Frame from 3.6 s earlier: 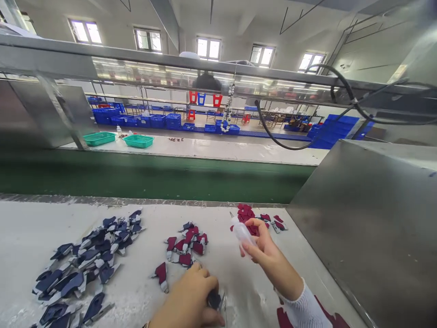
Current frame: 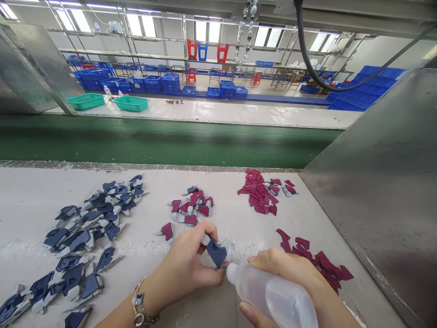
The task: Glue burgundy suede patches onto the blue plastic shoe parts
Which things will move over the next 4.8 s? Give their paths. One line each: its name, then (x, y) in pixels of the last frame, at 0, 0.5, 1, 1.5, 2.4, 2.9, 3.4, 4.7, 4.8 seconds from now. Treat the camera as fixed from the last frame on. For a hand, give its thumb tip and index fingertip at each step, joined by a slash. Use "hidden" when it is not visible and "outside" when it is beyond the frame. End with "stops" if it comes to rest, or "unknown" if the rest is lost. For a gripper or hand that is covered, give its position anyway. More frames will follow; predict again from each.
translucent glue bottle: hidden hidden hidden (274, 276) (274, 248) (245, 244) (238, 238) stops
blue and grey plastic shoe part: (216, 252) (216, 253) (215, 250) (217, 250) (194, 256) (201, 223) (200, 224) (221, 248) (222, 248)
burgundy suede patch: hidden hidden hidden hidden hidden hidden (274, 261) (227, 257) (227, 257)
left hand: (217, 264)/(214, 245) (216, 259)/(215, 246) (215, 253)/(214, 241) (218, 255)/(217, 243) (191, 277)/(198, 255) (210, 231)/(202, 220) (213, 235)/(201, 220) (225, 256)/(222, 246) (226, 257)/(223, 246)

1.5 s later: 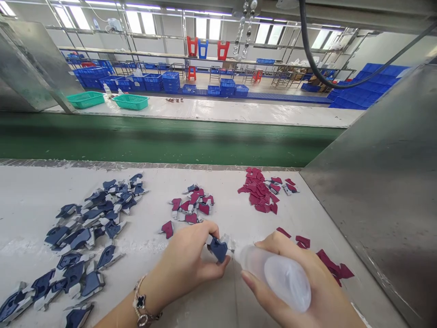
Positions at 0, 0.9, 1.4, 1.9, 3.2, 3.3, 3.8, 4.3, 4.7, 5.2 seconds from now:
translucent glue bottle: (276, 275) (275, 246) (246, 242) (239, 236) stops
blue and grey plastic shoe part: (218, 249) (194, 254) (202, 221) (201, 223) (222, 247) (222, 247) (223, 249) (219, 246) (225, 244) (217, 248)
burgundy suede patch: hidden hidden hidden (274, 259) (228, 255) (228, 255) (222, 256) (219, 250) stops
left hand: (219, 253)/(217, 242) (191, 275)/(199, 253) (211, 229)/(202, 219) (213, 233)/(201, 218) (226, 254)/(223, 245) (227, 255)/(223, 245) (226, 258)/(224, 248) (221, 254)/(223, 246) (219, 262)/(224, 256) (223, 259)/(212, 236)
right hand: (245, 266)/(259, 278) (268, 252)/(267, 232) (255, 244)/(250, 222) (286, 267)/(282, 264) (231, 254)/(243, 259) (230, 253)/(243, 257) (227, 254)/(235, 239) (230, 246)/(226, 235) (230, 245)/(228, 246) (232, 250)/(220, 231)

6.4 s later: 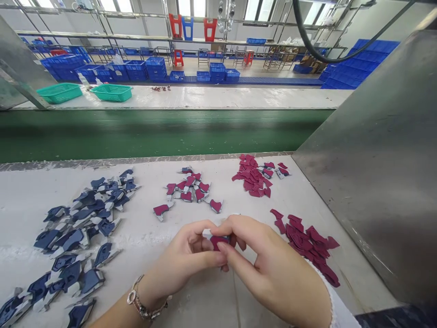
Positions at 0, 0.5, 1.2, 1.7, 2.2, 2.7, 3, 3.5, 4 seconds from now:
translucent glue bottle: (233, 221) (233, 221) (240, 217) (280, 227) (262, 247) (259, 246) (261, 244) (260, 244) (256, 258)
blue and grey plastic shoe part: (221, 241) (202, 210) hidden hidden hidden hidden hidden hidden hidden
burgundy suede patch: (219, 242) (203, 211) hidden hidden hidden hidden hidden hidden hidden
blue and grey plastic shoe part: hidden hidden (137, 180) (196, 213) (210, 227) (212, 231) (213, 230) (212, 229) (207, 224)
left hand: (232, 255)/(229, 247) (212, 223)/(207, 213) (150, 182)/(147, 176) (204, 218)/(199, 196) (217, 239)/(211, 210) (218, 243)/(214, 212) (218, 243)/(213, 213) (218, 239)/(212, 212) (207, 232)/(206, 206)
right hand: (223, 242)/(216, 248) (244, 233)/(236, 212) (234, 223)/(231, 210) (264, 241)/(253, 208) (238, 248)/(238, 225) (233, 244)/(238, 232) (234, 239)/(240, 231) (232, 241)/(239, 232) (231, 255)/(245, 253)

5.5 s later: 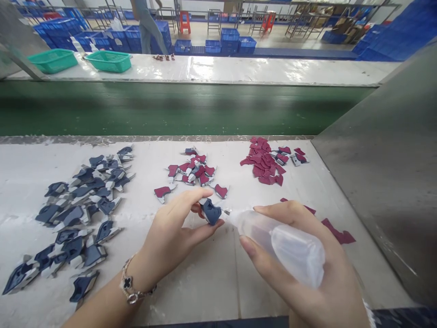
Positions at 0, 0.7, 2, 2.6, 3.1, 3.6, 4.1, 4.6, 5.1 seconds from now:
translucent glue bottle: (281, 244) hidden (239, 216) stops
blue and grey plastic shoe part: (211, 211) (199, 212) (208, 216) (211, 223) (212, 228) (216, 230) (222, 227) (220, 232) (224, 237)
burgundy suede patch: hidden hidden (281, 226) (223, 232) (216, 229) (216, 241) (222, 237) stops
left hand: (212, 216)/(212, 195) (215, 219)/(199, 206) (221, 227)/(206, 213) (215, 228)/(208, 221) (218, 237)/(212, 228) (219, 244)/(213, 239) (229, 246)/(224, 224) (231, 254)/(216, 240) (229, 269)/(223, 247)

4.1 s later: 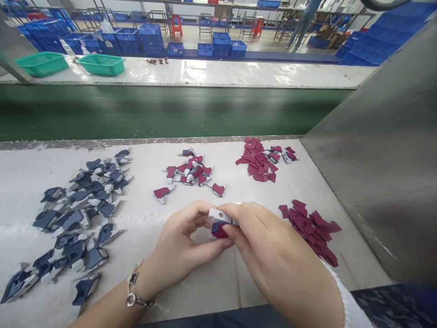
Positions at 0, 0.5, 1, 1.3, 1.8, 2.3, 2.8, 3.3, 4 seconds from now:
translucent glue bottle: (236, 210) (236, 210) (236, 210) (236, 210) (236, 210) (248, 209) (342, 203) (275, 188) (276, 232)
blue and grey plastic shoe part: (221, 223) (219, 227) (223, 232) (218, 224) (168, 174) (193, 192) stops
burgundy suede patch: (221, 231) (221, 235) (220, 234) (217, 230) (166, 173) (193, 191) stops
blue and grey plastic shoe part: hidden hidden hidden hidden hidden (116, 232) (198, 196) (207, 202) (214, 221)
left hand: (228, 238)/(223, 218) (231, 244)/(216, 233) (229, 256)/(223, 239) (229, 247)/(225, 229) (168, 184)/(163, 173) (124, 234)/(129, 228) (203, 192)/(200, 198) (216, 211)/(206, 197) (228, 237)/(213, 214)
right hand: (226, 225)/(218, 228) (232, 234)/(215, 226) (234, 225)/(224, 229) (236, 234)/(226, 230) (232, 215)/(232, 195) (238, 209)/(236, 192) (309, 225)/(282, 189) (272, 205)/(255, 187) (244, 237)/(256, 216)

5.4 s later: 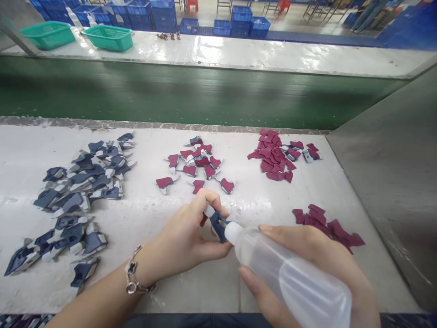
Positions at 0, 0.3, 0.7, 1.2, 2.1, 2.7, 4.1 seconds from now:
translucent glue bottle: (290, 276) (286, 278) (292, 284) (295, 273) (298, 270) hidden (259, 211)
blue and grey plastic shoe part: (218, 224) (217, 223) (213, 217) (213, 216) (216, 219) (215, 204) (220, 215)
left hand: (230, 241)/(223, 215) (225, 237)/(221, 214) (222, 225)/(213, 205) (219, 220)/(213, 205) (221, 224)/(217, 209) (226, 219)/(217, 197) (227, 222)/(218, 212)
right hand: (247, 254)/(282, 284) (239, 260)/(261, 259) (246, 258)/(279, 293) (245, 252)/(274, 274) (253, 248)/(263, 249) unknown

